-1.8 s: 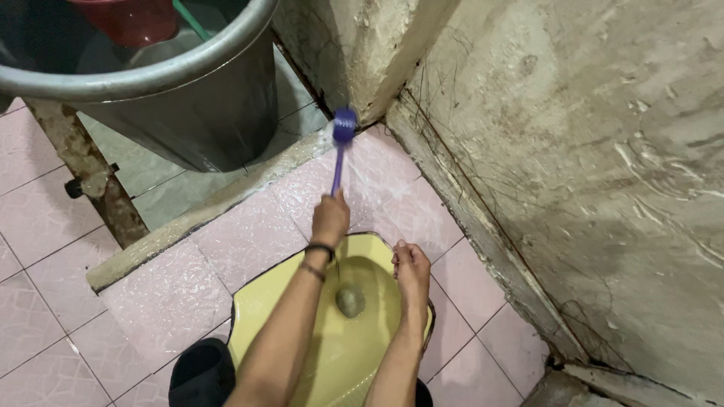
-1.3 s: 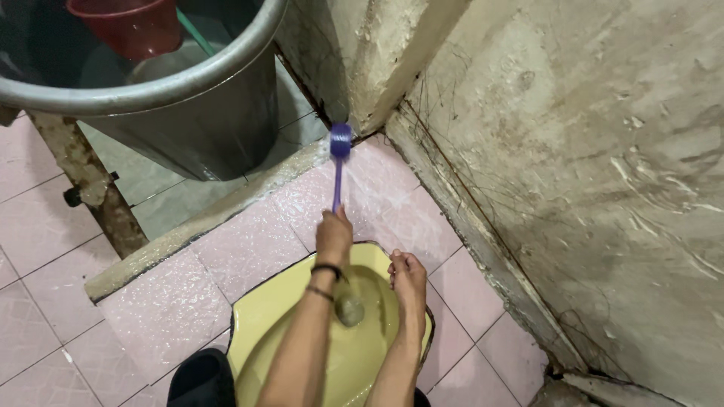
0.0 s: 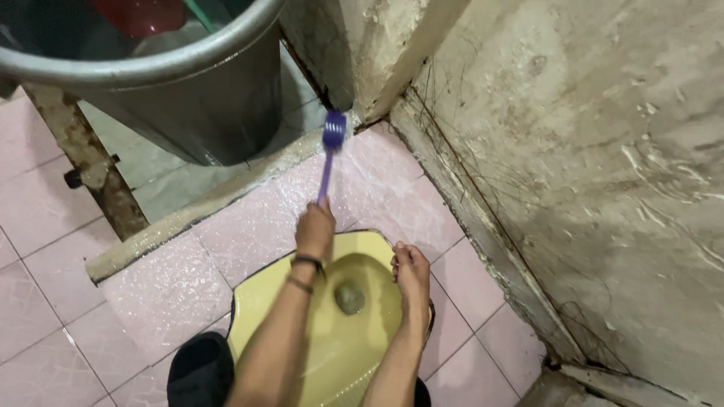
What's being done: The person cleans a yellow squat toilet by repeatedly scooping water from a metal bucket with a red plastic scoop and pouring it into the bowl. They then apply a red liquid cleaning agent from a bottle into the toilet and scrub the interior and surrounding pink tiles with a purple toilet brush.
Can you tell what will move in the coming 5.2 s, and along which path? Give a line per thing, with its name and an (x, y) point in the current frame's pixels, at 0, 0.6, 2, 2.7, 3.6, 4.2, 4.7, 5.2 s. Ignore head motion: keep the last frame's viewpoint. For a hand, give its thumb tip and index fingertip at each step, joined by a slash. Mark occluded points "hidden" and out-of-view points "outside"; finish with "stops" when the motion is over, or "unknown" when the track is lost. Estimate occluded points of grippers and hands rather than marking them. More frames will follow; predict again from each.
purple toilet brush: (330, 151) (326, 155) (324, 172) (318, 152) (338, 177) (341, 172) (341, 168) (357, 168)
left hand: (326, 197)/(320, 212) (321, 202)/(319, 219) (311, 223)/(304, 236) (317, 197)/(312, 212) (331, 226)/(324, 241) (330, 221)/(322, 235) (333, 218)/(322, 230) (350, 206)/(340, 219)
right hand: (398, 245)/(391, 253) (397, 245)/(390, 252) (396, 245)/(389, 253) (394, 242)/(387, 250) (392, 244)/(384, 252) (399, 244)/(390, 251) (399, 246)/(393, 254) (393, 212)/(402, 210)

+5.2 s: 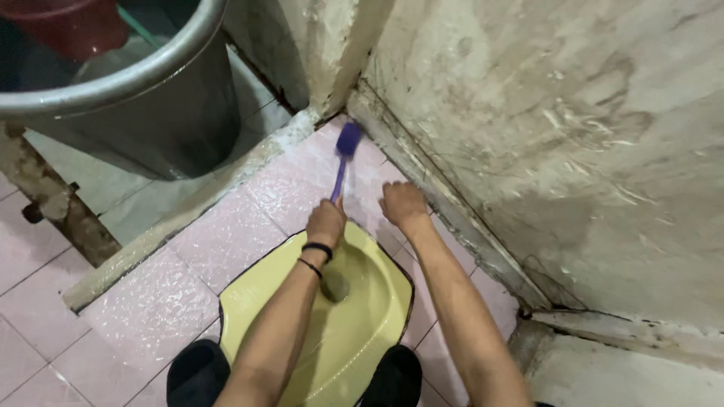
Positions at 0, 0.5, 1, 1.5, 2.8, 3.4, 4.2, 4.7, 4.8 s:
purple toilet brush: (344, 158) (335, 151) (356, 141) (376, 153) (360, 166) (351, 162) (352, 151) (347, 148) (341, 139)
left hand: (340, 196)/(332, 209) (331, 186)/(325, 201) (351, 173)/(342, 190) (364, 187)/(352, 205) (344, 198)/(333, 214) (341, 199)/(336, 220) (342, 185)/(331, 202) (336, 186)/(336, 213) (332, 175)/(326, 197)
right hand: (383, 198)/(391, 196) (385, 203)/(395, 202) (368, 218)/(376, 222) (366, 221)/(375, 224) (388, 239)/(395, 245) (386, 240)/(393, 245) (378, 243)/(386, 248) stops

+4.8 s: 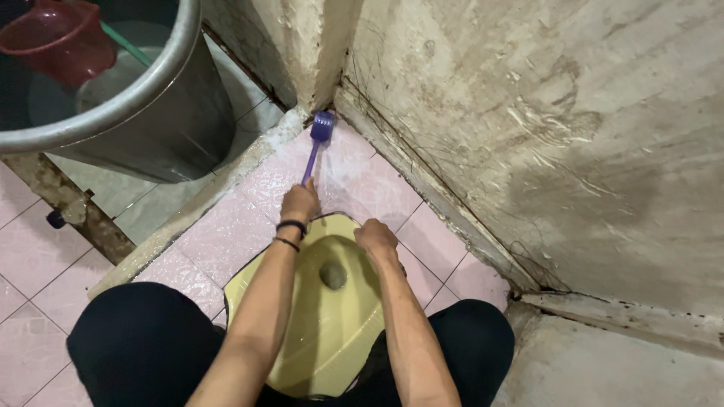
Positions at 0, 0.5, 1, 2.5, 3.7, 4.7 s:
purple toilet brush: (317, 145) (318, 149) (319, 149) (307, 164) (303, 152) (310, 142)
left hand: (312, 178)/(309, 198) (315, 188)/(310, 204) (313, 186)/(306, 202) (303, 203)/(296, 218) (301, 188)/(299, 205) (305, 175)/(300, 194)

